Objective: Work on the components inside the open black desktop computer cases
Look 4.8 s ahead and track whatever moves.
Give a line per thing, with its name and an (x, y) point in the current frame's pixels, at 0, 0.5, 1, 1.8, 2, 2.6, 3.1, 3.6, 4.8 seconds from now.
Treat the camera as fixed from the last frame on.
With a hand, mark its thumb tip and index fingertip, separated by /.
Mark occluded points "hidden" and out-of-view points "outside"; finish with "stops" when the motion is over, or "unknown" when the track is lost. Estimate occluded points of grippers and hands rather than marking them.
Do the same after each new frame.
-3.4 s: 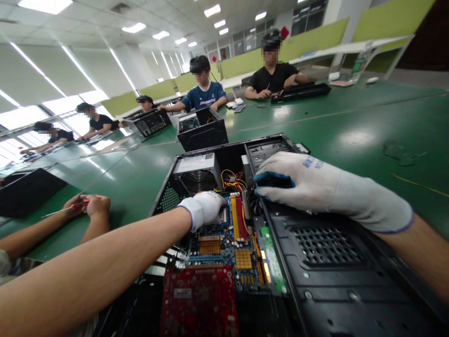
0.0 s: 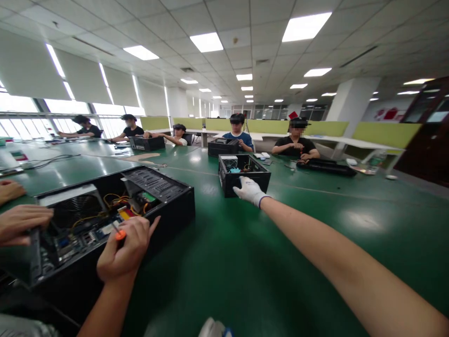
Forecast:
black computer case with green motherboard: (243, 175) (243, 174) (254, 193) (330, 299) outside outside stops
CPU cooler with turquoise fan: (235, 170) (235, 170) (235, 170) (235, 170) (235, 170) (257, 260) (255, 258) (255, 259) (297, 239)
left hand: (149, 225)/(162, 231) (128, 273)/(147, 267) (120, 302)/(142, 294) outside outside outside outside outside outside
right hand: (233, 187)/(238, 178) (245, 180)/(247, 174) (253, 198)/(259, 193) outside outside outside/(317, 313) (319, 312)/(313, 307) (323, 320)/(316, 311) (356, 298)/(355, 288)

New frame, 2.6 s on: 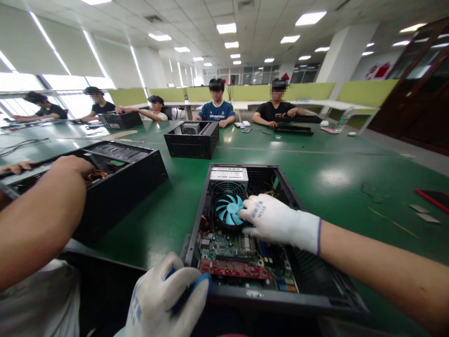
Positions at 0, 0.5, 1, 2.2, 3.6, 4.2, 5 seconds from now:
CPU cooler with turquoise fan: (231, 210) (230, 209) (230, 210) (263, 190) (259, 186) (249, 188) (245, 189)
left hand: (203, 278)/(201, 279) (203, 277)/(202, 278) (201, 278)/(201, 279) (201, 277)/(201, 279) (240, 215)/(243, 210) (235, 228)/(241, 213) (236, 226)/(238, 214)
right hand: (245, 232)/(245, 220) (246, 219)/(245, 218) (248, 222)/(247, 220) (267, 206)/(272, 202) (262, 191)/(266, 178) (261, 192)/(263, 179) (261, 192)/(263, 180)

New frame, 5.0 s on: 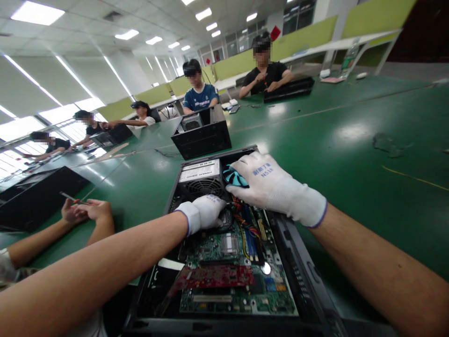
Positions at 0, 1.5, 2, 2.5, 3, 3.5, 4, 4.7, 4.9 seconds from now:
black computer case with green motherboard: (226, 242) (204, 223) (120, 223) (72, 222) stops
CPU cooler with turquoise fan: (237, 177) outside stops
black computer case with dark motherboard: (201, 134) (201, 134) (201, 134) (201, 134) (200, 133) (201, 134) (207, 148) (220, 181) (221, 189)
left hand: (221, 224)/(224, 210) (169, 235)/(171, 238) (65, 272)/(82, 261) (82, 239)/(91, 223) (94, 218)/(88, 197) (94, 217)/(91, 197) (102, 236)/(120, 219) (111, 239)/(134, 236) (155, 247)/(164, 246)
right hand: (229, 187)/(233, 171) (246, 201)/(245, 172) unknown

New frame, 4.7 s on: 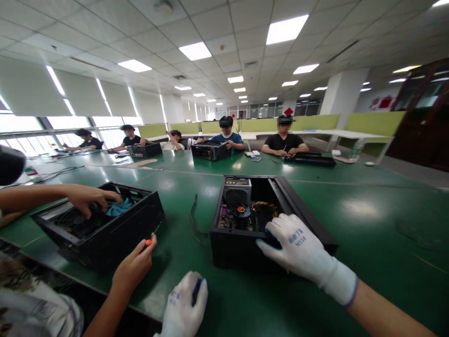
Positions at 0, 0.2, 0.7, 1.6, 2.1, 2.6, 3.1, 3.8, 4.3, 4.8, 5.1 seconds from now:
black computer case with dark motherboard: (263, 222) (267, 230) (271, 236) (272, 237) (274, 239) (277, 247) (273, 262) (277, 267) stops
black CPU cooler with orange hub label: (241, 211) (241, 211) (241, 211) (241, 211) (241, 211) (241, 211) (241, 211) (242, 243) (267, 217) (270, 215) (277, 213)
left hand: (151, 250)/(165, 254) (190, 273)/(194, 275) (209, 282)/(210, 293) (247, 249)/(237, 257) (249, 263)/(238, 272) (250, 291)/(238, 302) (251, 312)/(242, 325) (251, 311)/(242, 324) (252, 310)/(243, 322) (251, 309)/(242, 321) (252, 309)/(242, 317)
right hand: (258, 241)/(271, 237) (267, 256)/(280, 253) (273, 268)/(287, 265) (273, 269)/(285, 262) (279, 285)/(292, 279) (290, 314)/(299, 305) (299, 307)/(292, 297) (253, 254)/(254, 257) (273, 232)/(277, 230) (268, 218)/(272, 217) (272, 215)/(273, 208)

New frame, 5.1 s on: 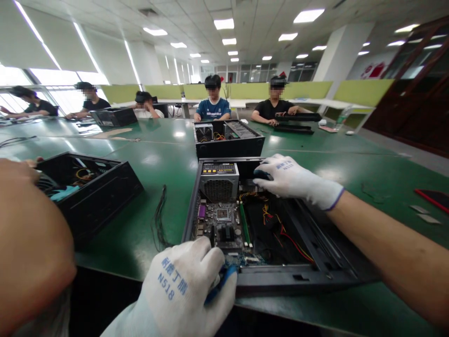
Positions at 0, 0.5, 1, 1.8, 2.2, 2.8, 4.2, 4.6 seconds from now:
black CPU cooler with orange hub label: (260, 179) (272, 183) (277, 184) (272, 184) (269, 185) (267, 186) (261, 186) (262, 185)
left hand: (227, 269)/(217, 276) (234, 224)/(232, 216) (223, 223)/(227, 208) (221, 218)/(223, 210) (221, 219)/(222, 210) (221, 217)/(221, 210) (223, 220)/(225, 209) (223, 222)/(226, 212)
right hand: (255, 181)/(257, 175) (271, 184)/(267, 181) (271, 189)/(267, 184) stops

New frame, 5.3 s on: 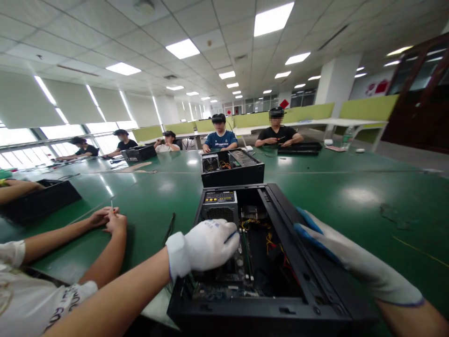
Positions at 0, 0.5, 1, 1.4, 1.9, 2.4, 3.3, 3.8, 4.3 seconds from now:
black computer case with blue motherboard and red card: (232, 168) (232, 168) (232, 168) (232, 168) (230, 171) (237, 187) (258, 263) (259, 268) (258, 270)
black computer case with dark motherboard: (253, 257) (180, 242) (132, 232) (102, 214) stops

